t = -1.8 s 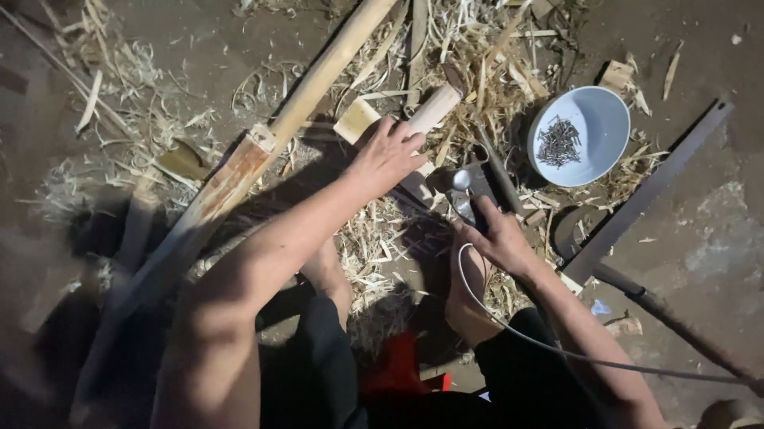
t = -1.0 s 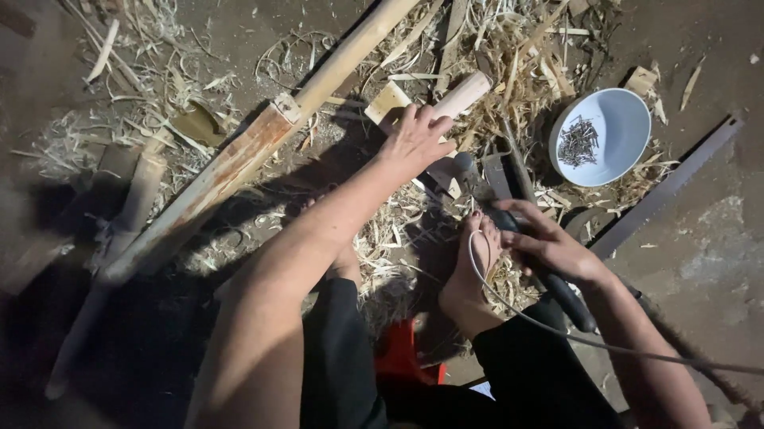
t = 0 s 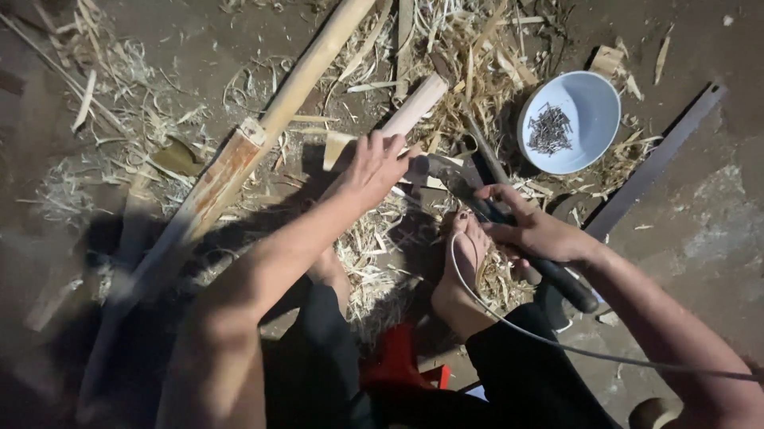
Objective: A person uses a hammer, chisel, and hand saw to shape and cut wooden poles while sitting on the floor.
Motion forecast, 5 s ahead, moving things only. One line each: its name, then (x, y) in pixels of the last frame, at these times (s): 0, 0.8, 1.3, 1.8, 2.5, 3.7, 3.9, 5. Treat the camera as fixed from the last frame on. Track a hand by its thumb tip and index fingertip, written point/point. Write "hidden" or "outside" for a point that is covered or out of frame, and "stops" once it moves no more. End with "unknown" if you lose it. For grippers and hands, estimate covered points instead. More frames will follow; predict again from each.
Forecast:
claw hammer with black handle: (507, 226) (490, 229) (479, 239) (473, 240) (497, 230) (467, 233) (466, 235) (477, 183)
thin pale board with nails: (382, 158) (380, 179) (382, 178) (380, 181) (379, 197) (383, 189) (383, 190) (376, 179)
left hand: (409, 155)/(403, 149) (379, 202)/(383, 171) (378, 204)/(382, 175) (378, 204)/(379, 181) (378, 196)/(393, 177) (385, 190)/(387, 178) (387, 187)/(389, 178) (384, 174)/(399, 147)
right hand: (490, 225)/(482, 199) (490, 209)/(468, 203) (477, 224)/(471, 216) (471, 223)/(469, 212) (486, 239)/(491, 218) (476, 261)/(467, 221) (490, 268)/(482, 239) (483, 273)/(479, 267)

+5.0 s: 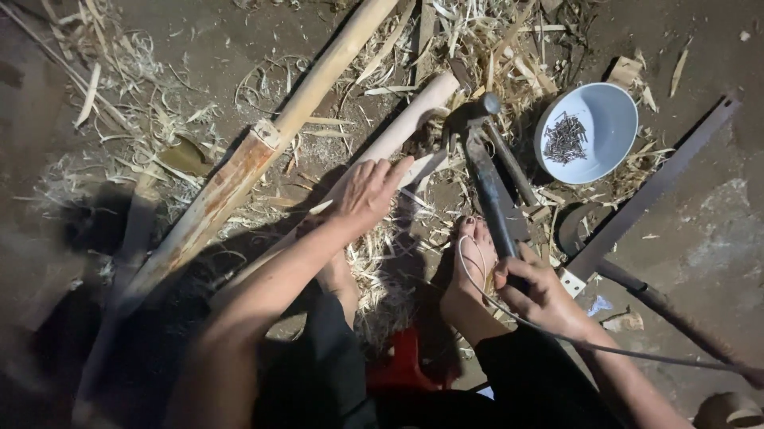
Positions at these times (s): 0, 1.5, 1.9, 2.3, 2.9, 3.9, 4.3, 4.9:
thin pale board with nails: (382, 184) (469, 162) (602, 136) (613, 122) (623, 125) stops
smooth pale pinkish pole: (337, 193) (337, 193) (333, 189) (323, 186) (300, 163) stops
orange-stained wooden plank: (201, 214) (201, 214) (201, 214) (201, 214) (156, 222) (207, 215) (204, 219) (190, 205)
left hand: (393, 182)/(410, 156) (452, 200)/(451, 173) (364, 188)/(365, 161) (346, 180)/(339, 148) (218, 196)/(167, 169) (253, 194)/(212, 170) (255, 199)/(215, 176) (243, 185)/(200, 164)
right hand: (497, 288)/(493, 282) (485, 220)/(486, 197) (607, 173)/(612, 163) (603, 198)/(627, 184) (520, 226)/(520, 213) (484, 222)/(498, 199) (482, 210)/(496, 190) (471, 208)/(490, 183)

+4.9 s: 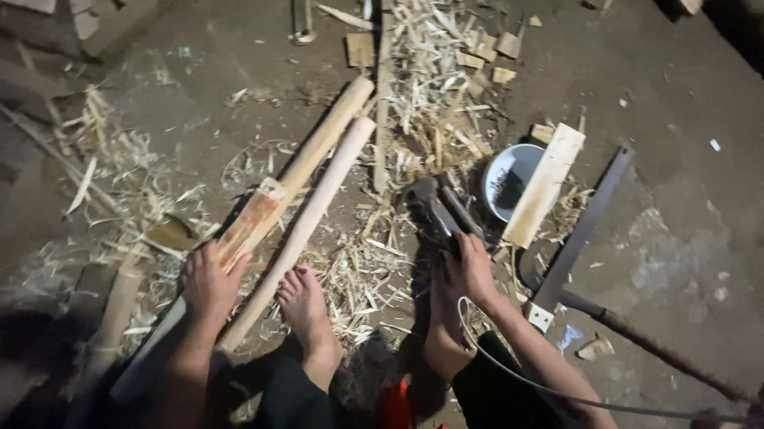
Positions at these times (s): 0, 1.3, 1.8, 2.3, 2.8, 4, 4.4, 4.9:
orange-stained wooden plank: (201, 286) (200, 281) (203, 283) (208, 283) (211, 288) (207, 265) (189, 257) (194, 256)
dark cleaver with wooden handle: hidden (461, 239) (477, 276) (457, 221) (456, 206) (458, 220) stops
hand saw with black and white handle: (573, 250) (573, 250) (573, 250) (573, 250) (573, 250) (582, 241) (576, 231) (584, 237)
left hand: (251, 259)/(216, 246) (252, 253)/(220, 241) (253, 254)/(220, 242) (255, 255)/(221, 246) (258, 259)/(223, 247) (249, 244)/(220, 229) (205, 240)/(187, 238) (249, 237)/(234, 225)
right hand: (444, 256)/(454, 233) (475, 264)/(484, 258) (486, 263)/(481, 271) (459, 248)/(459, 226) (463, 229)/(466, 213) (566, 275)/(580, 270) (543, 287)/(572, 290) (542, 286)/(578, 297)

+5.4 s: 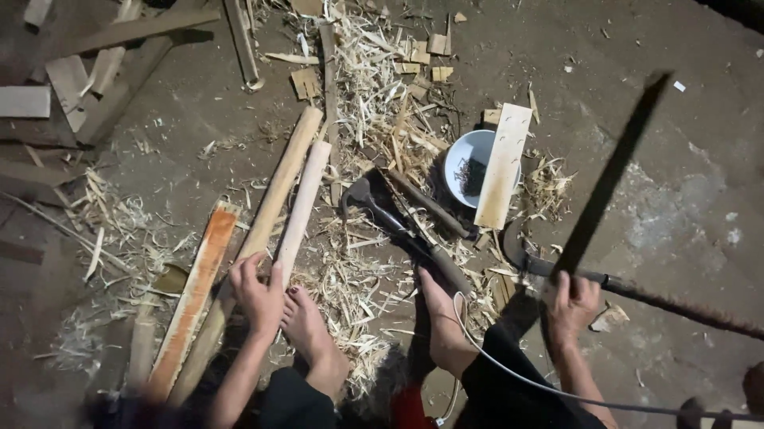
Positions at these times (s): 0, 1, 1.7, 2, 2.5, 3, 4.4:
hand saw with black and white handle: (593, 214) (297, 185) (268, 222) (263, 225) (270, 230) (270, 215) (260, 235)
long metal file with handle: (427, 203) (418, 205) (410, 181) (425, 169) (338, 198) (310, 241) (307, 241)
left hand: (280, 265)/(267, 256) (317, 274)/(288, 265) (271, 303)/(240, 295) (274, 301)/(246, 296) (286, 301)/(250, 291) (290, 295)/(254, 286) (289, 311)/(261, 291)
right hand: (561, 272)/(563, 282) (405, 211)/(399, 192) (434, 223)/(439, 209) (445, 229)/(461, 226) (371, 253)/(375, 235) (344, 286)/(339, 262) (337, 282)/(337, 266)

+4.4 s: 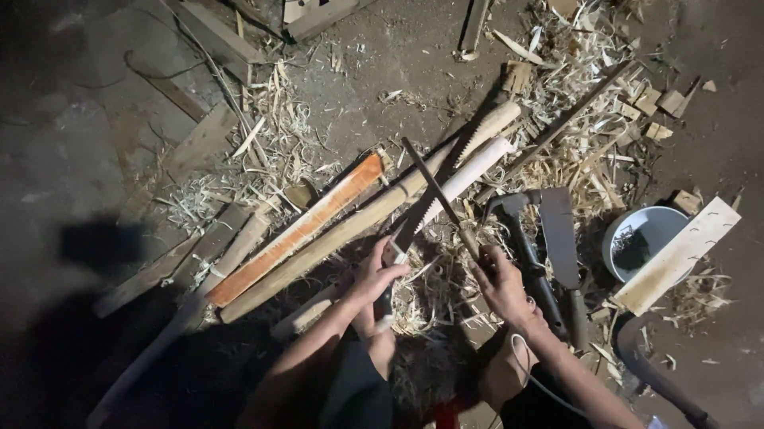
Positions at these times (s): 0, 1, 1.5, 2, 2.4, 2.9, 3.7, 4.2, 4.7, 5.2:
hand saw with black and white handle: (434, 191) (421, 207) (419, 207) (407, 191) (417, 184) (412, 177) (426, 185) (420, 190) stops
long metal file with handle: (451, 214) (435, 222) (479, 262) (466, 256) (469, 256) (430, 242) (443, 239) (443, 248) (463, 273) (440, 249)
left hand: (413, 268)/(391, 236) (402, 283)/(403, 279) (395, 272)/(403, 268) (349, 266)/(347, 243) (382, 255)/(366, 248) (393, 247)/(372, 240) (399, 255)/(381, 246) (408, 272)/(389, 273) (405, 266)/(394, 286) (407, 267)/(397, 285)
right hand: (468, 268)/(474, 254) (474, 274)/(470, 242) (517, 317)/(513, 287) (494, 303)/(494, 277) (497, 302)/(495, 272) (466, 278)/(455, 251) (477, 283)/(466, 253) (479, 288)/(465, 257) (499, 311)/(484, 284) (483, 292)/(472, 261)

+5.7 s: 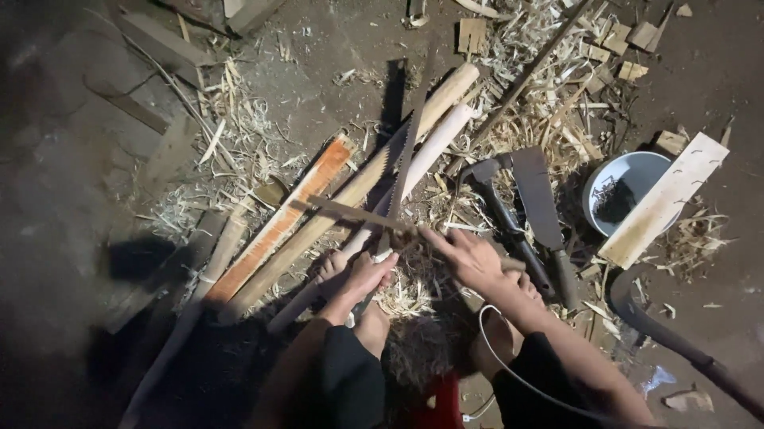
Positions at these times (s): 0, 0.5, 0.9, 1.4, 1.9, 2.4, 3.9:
hand saw with black and white handle: (402, 173) (412, 200) (385, 188) (396, 188) (389, 187) (389, 193) (399, 185)
long metal file with handle: (400, 228) (431, 240) (400, 229) (463, 253) (455, 240) (397, 224) (478, 251)
left hand: (397, 257)/(388, 279) (403, 273)/(390, 268) (396, 265)/(391, 287) (399, 269)/(395, 283) (396, 267)/(392, 275) (392, 272)/(387, 278) (394, 280)/(390, 290)
right hand: (449, 253)/(434, 231) (469, 272)/(459, 246) (430, 250)/(425, 235) (481, 276)/(481, 261) (478, 271)/(462, 244) (422, 242)/(421, 228) (486, 263)/(488, 252)

